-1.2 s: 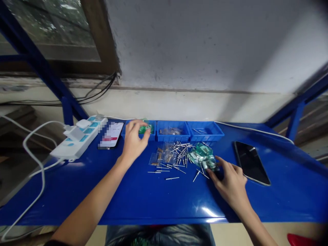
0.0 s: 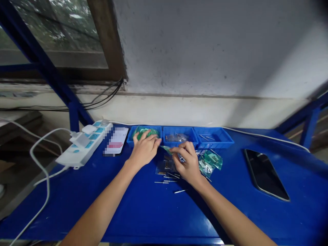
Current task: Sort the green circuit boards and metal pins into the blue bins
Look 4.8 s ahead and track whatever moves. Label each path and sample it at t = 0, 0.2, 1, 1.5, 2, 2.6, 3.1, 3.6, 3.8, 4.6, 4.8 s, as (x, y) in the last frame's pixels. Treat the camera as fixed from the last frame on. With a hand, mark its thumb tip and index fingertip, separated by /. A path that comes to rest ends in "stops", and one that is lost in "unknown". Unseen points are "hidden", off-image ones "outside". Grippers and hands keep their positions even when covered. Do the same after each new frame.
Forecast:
bagged green circuit board: (168, 149) (167, 151) (171, 144) (137, 131) (152, 134) hidden hidden hidden hidden hidden hidden
bagged green circuit board: (213, 159) (213, 159) (213, 159) (213, 159) (213, 159) (211, 157) (174, 150) (175, 153) (170, 159) (151, 133) (150, 133)
left hand: (160, 139)/(161, 140) (157, 137)/(162, 136) (165, 155)/(171, 151) (141, 131)/(135, 124) (149, 133)/(149, 133) (170, 155)/(176, 154) (170, 152)/(169, 154) (169, 150)/(177, 156) (170, 149)/(170, 150) (156, 140)/(153, 141) (157, 143)/(152, 144)
right hand: (175, 153)/(169, 152) (176, 155)/(171, 155) (172, 150)/(168, 154) (176, 154)/(169, 151) (219, 140)/(218, 140) (213, 154)/(213, 152) (178, 164)/(176, 160) (184, 157)/(178, 153) (180, 161)/(171, 155) (182, 158)/(179, 152) (181, 159)/(178, 153)

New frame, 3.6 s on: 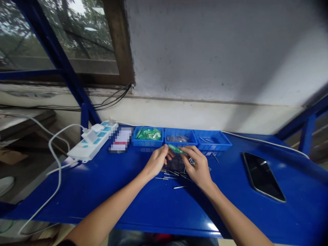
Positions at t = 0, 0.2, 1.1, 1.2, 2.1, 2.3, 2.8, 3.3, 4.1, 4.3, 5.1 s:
bagged green circuit board: (175, 149) (170, 154) (153, 133) (153, 132) (155, 133) (158, 133) hidden hidden hidden hidden hidden
bagged green circuit board: (204, 165) (204, 165) (204, 165) (204, 165) (204, 165) (201, 164) (185, 156) (177, 153) (151, 135) stops
left hand: (170, 146)/(177, 153) (170, 146)/(171, 148) (158, 139)/(155, 140) (159, 142)/(154, 143) (156, 132)/(155, 128) (159, 135)/(158, 130) (177, 155)/(181, 163) (170, 158)/(177, 153) (151, 137)/(153, 135) (146, 131)/(148, 130) (163, 154)/(163, 141)
right hand: (183, 154)/(178, 150) (180, 158)/(172, 152) (182, 155)/(179, 150) (181, 156)/(178, 151) (196, 153)/(194, 149) (200, 164)/(198, 156) (189, 156)/(188, 155) (178, 156)/(173, 158) (180, 162)/(173, 159) (182, 158)/(176, 156) (197, 174)/(198, 153)

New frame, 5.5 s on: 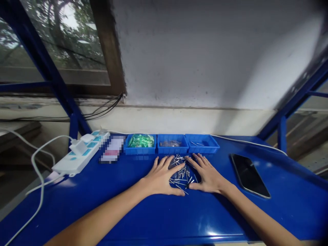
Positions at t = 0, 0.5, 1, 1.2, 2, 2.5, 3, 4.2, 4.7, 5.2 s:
clear bag of small parts: hidden hidden hidden hidden hidden (170, 158) (170, 155) (160, 152) (164, 149) (166, 155)
pile of metal pins: (182, 174) (179, 171) (176, 171) (175, 173) (169, 171) (167, 167) stops
left hand: (183, 197)/(184, 162) (182, 192)/(179, 157) (179, 177)/(178, 158) (174, 171)/(174, 157) (160, 154)/(165, 155) (172, 174)/(180, 171) (162, 155)/(169, 155) (152, 153)/(153, 153) (159, 153)/(162, 157) (161, 159)/(166, 158)
right hand: (189, 188)/(187, 157) (182, 189)/(176, 158) (176, 184)/(173, 158) (170, 181)/(169, 166) (166, 160)/(166, 159) (174, 155)/(173, 161) (175, 163)/(169, 156) (168, 152)/(167, 159) (170, 155)/(169, 153) (169, 151)/(169, 159)

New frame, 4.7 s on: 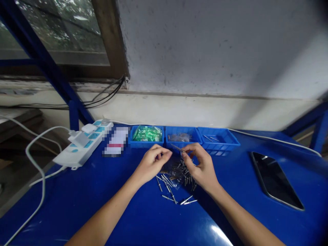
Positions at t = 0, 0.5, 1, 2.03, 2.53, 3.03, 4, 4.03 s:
clear bag of small parts: (175, 147) (178, 154) (206, 130) hidden hidden hidden hidden hidden
clear bag of small parts: hidden hidden (162, 164) (169, 154) (180, 158) (200, 148) (250, 126) (247, 125)
left hand: (169, 151)/(173, 155) (173, 159)/(179, 158) (158, 164)/(157, 158) (165, 148)/(167, 153) (176, 166)/(183, 165) (163, 167)/(164, 159) (172, 158)/(168, 150) (173, 160)/(169, 151)
right hand: (184, 155)/(182, 152) (183, 150)/(181, 159) (207, 135)/(206, 131) (176, 165)/(171, 158) (182, 153)/(183, 161) unknown

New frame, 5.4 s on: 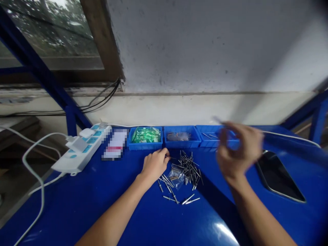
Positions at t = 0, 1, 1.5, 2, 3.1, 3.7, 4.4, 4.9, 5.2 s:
clear bag of small parts: (176, 178) (175, 172) (167, 161) (175, 156) (175, 151) (174, 155) (186, 134) (179, 137) hidden
left hand: (168, 157)/(168, 156) (173, 175)/(175, 165) (165, 161)/(169, 164) (171, 163)/(174, 150) (169, 160)/(173, 160) (167, 156)/(171, 154) (167, 163)/(170, 163) (164, 155)/(166, 161) (166, 155)/(165, 165)
right hand: (219, 136)/(222, 125) (213, 135)/(218, 130) (175, 156)/(174, 163) (181, 152)/(184, 157) (180, 150)/(181, 154) (179, 152)/(177, 158) (200, 138)/(197, 133) (174, 162)/(170, 158) (173, 162)/(171, 163)

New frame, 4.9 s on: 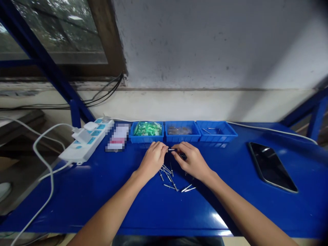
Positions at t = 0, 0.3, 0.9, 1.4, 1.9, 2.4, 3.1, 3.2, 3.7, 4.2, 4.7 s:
metal pin: (170, 150) (170, 151) (207, 130) hidden hidden hidden hidden hidden hidden hidden hidden
metal pin: hidden hidden hidden (173, 151) (199, 138) (206, 130) hidden hidden hidden hidden hidden
metal pin: hidden hidden hidden hidden hidden hidden hidden (163, 157) (171, 153) (171, 156) (171, 151)
left hand: (166, 147)/(167, 153) (167, 146)/(166, 156) (172, 170)/(175, 172) (171, 151)/(173, 154) (164, 150)/(166, 153) (164, 157)/(165, 160) (170, 163)/(169, 161) (167, 159)/(166, 160) (169, 151)/(171, 153) (170, 154)/(170, 161) (168, 150)/(168, 152)
right hand: (175, 153)/(171, 150) (174, 153)/(171, 154) (207, 132)/(208, 129) (176, 155)/(174, 154) (201, 138)/(199, 144) (210, 130)/(214, 124) (176, 153)/(173, 150) (176, 153)/(174, 150) (174, 156)/(172, 156) (174, 159)/(172, 161) (177, 152)/(177, 159)

